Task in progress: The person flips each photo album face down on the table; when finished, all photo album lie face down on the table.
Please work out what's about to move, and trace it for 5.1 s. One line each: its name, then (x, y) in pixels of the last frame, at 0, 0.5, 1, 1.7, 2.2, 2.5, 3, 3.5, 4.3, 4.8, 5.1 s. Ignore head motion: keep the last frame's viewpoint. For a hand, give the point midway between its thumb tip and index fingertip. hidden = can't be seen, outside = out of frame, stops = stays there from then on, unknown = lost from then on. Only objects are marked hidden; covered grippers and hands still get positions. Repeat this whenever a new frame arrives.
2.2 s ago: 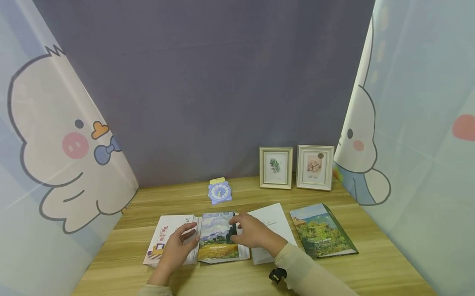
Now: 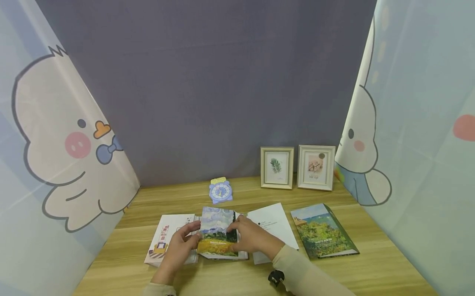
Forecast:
left hand: (198, 232) (199, 228) (198, 226) (199, 229) (202, 232) (205, 232) (208, 232) (209, 232) (215, 237) stops
right hand: (225, 247) (221, 243) (218, 240) (215, 237) (216, 233) (217, 231) (219, 231) (220, 228) (227, 224) (231, 223) (232, 224)

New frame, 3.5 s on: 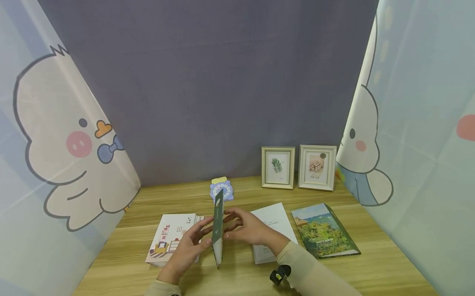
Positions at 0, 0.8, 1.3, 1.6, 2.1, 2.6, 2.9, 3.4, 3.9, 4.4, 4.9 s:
green album with wheat field painting: (219, 228) (224, 228) (226, 228) (227, 230) (229, 230) (230, 230) (230, 231) stops
left hand: (210, 232) (216, 236) (218, 238) (219, 238) (221, 240) unknown
right hand: (221, 228) (227, 224) (231, 223) (233, 223) (238, 222) (241, 221) (241, 223) (244, 226) (245, 229) (245, 232) (246, 235)

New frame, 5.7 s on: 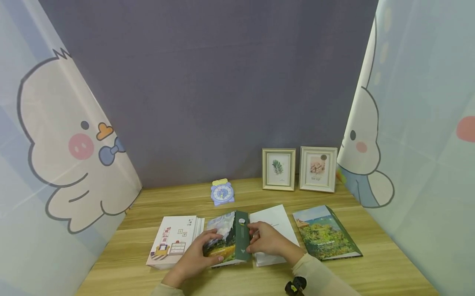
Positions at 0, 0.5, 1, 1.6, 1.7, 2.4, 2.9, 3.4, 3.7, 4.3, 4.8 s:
left hand: (221, 254) (222, 253) (223, 253) (217, 245) (213, 241) (169, 228) (153, 232) (151, 233) stops
right hand: (246, 243) (244, 247) (243, 247) (241, 246) (240, 244) (222, 239) (213, 240) (206, 240) (201, 242) (191, 250) (186, 254)

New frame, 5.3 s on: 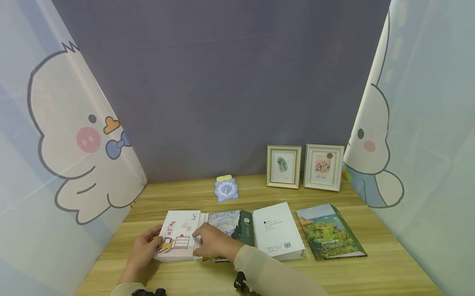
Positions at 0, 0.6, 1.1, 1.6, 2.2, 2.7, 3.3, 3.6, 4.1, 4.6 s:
left hand: (156, 237) (157, 234) (155, 228) (153, 227) (158, 229) (159, 228) (160, 227) (160, 227) (161, 227) (166, 227)
right hand: (189, 251) (189, 253) (188, 252) (187, 250) (184, 247) (182, 246) (179, 244) (179, 242) (178, 237) (179, 230)

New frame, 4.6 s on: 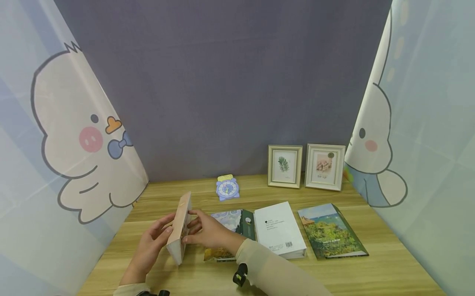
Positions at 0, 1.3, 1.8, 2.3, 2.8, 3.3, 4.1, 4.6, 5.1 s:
left hand: (167, 226) (174, 234) (174, 237) (173, 240) (176, 244) stops
right hand: (181, 230) (190, 226) (191, 229) (194, 233) (197, 239) (198, 245) (196, 247) (197, 246) (199, 242)

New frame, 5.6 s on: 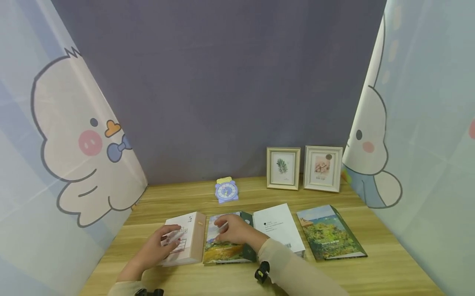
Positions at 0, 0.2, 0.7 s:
left hand: (176, 239) (179, 233) (183, 219)
right hand: (212, 237) (218, 233) (241, 220)

